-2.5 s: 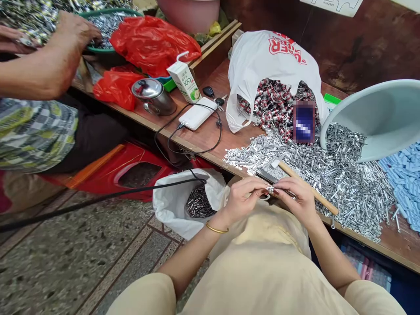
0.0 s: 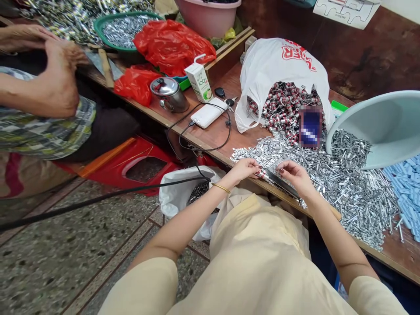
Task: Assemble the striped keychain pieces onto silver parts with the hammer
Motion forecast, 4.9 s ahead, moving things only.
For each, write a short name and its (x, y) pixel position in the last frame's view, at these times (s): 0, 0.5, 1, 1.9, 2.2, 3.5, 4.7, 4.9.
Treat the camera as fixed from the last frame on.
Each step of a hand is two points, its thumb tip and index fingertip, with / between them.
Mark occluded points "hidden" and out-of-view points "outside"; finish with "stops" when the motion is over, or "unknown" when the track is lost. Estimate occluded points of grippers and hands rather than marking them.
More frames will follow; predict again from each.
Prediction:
right hand: (278, 170)/(278, 170) (267, 169)/(263, 171) (266, 168)/(263, 170) (290, 181)/(278, 167) (291, 182)/(277, 167) (291, 181)/(281, 168) (320, 165)/(315, 163) (315, 166)/(311, 164)

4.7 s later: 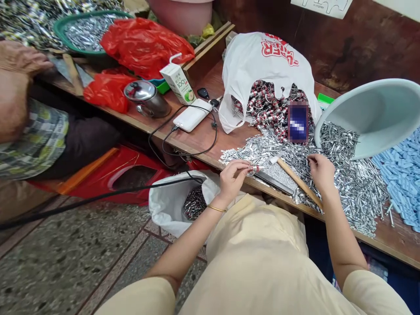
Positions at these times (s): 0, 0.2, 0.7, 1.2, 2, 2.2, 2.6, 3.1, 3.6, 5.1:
red striped keychain piece: (253, 169) (257, 174) (262, 175) (262, 175) (265, 176) (267, 180) (270, 185) (264, 182) (253, 175) (253, 174)
left hand: (249, 168)/(250, 169) (254, 172)/(253, 175) (259, 176)/(257, 179) (258, 176)/(256, 178) (261, 177)/(264, 177) (263, 182)/(266, 184) (265, 187)/(269, 189) (261, 180)/(263, 179) (251, 172)/(249, 174) (251, 171)/(252, 170)
right hand: (310, 160)/(305, 158) (305, 162)/(302, 160) (270, 169)/(262, 166) (264, 169)/(262, 175) (268, 176)/(265, 174) (270, 182)/(265, 178) (273, 186)/(269, 184) (302, 170)/(298, 171) (314, 165)/(310, 166) (264, 178)/(257, 181)

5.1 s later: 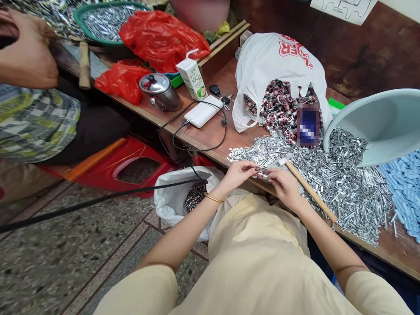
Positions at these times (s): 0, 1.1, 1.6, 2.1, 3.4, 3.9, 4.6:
right hand: (273, 178)/(266, 181) (263, 168)/(260, 170) (263, 168)/(262, 171) (296, 179)/(300, 177) (294, 185)/(282, 173) (293, 185)/(282, 173) (326, 168)/(324, 170)

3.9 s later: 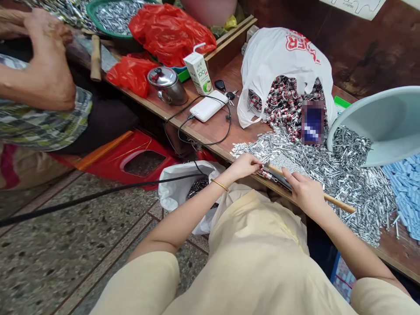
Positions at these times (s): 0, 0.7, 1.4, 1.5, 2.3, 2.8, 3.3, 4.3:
red striped keychain piece: (264, 171) (270, 168) (272, 170) (273, 171) (275, 174) (277, 183) (282, 186) (261, 170)
left hand: (259, 168)/(261, 169) (266, 165)/(269, 164) (269, 171)/(271, 170) (268, 171)/(270, 170) (270, 171)/(274, 171) (270, 182)/(281, 181) (276, 178)/(278, 180) (259, 167)/(256, 169)
right hand: (295, 181)/(284, 170) (329, 167)/(326, 169) (278, 165)/(272, 167) (276, 164)/(273, 168) (278, 172)/(277, 168) (282, 183)/(279, 182) (295, 176)/(290, 178) (282, 167)/(278, 170)

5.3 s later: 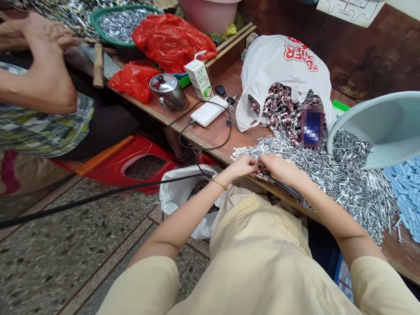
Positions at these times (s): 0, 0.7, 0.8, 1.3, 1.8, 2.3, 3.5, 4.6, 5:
wooden-handled hammer: (294, 167) (301, 176) (302, 178) (308, 185) (312, 189) (314, 190) (311, 191) (315, 193) (315, 193)
red striped keychain piece: (261, 172) (262, 173) (263, 173) (264, 175) (263, 174) (263, 174) (266, 177) (245, 192) hidden
right hand: (269, 167)/(261, 168) (267, 166)/(263, 160) (282, 169)/(285, 165) (301, 182)/(300, 179) (299, 187)/(286, 175) (303, 185)/(295, 173) (302, 187)/(294, 177) (289, 183)/(282, 182) (314, 185)/(310, 184)

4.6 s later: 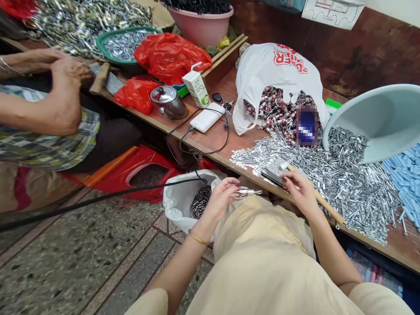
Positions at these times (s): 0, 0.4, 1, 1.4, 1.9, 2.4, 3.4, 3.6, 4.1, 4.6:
red striped keychain piece: hidden hidden (268, 136) (253, 139) (261, 168) (260, 169) (274, 176) (274, 176) (276, 178) (277, 173)
left hand: (240, 188)/(237, 185) (239, 183)/(238, 180) (267, 138)/(267, 137) (256, 140)/(253, 138) (260, 167)/(262, 165) (266, 169)/(264, 166) (271, 179)/(275, 173) (269, 178)/(275, 173) (272, 178)/(276, 176) (272, 172)/(272, 172)
right hand: (286, 179)/(280, 179) (312, 181)/(308, 180) (350, 172)/(345, 169) (335, 154)/(337, 152) (332, 159)/(330, 161) (319, 163)/(318, 161) (283, 175)/(276, 176) (282, 176)/(275, 176) (282, 175)/(275, 176) (277, 174)/(277, 171)

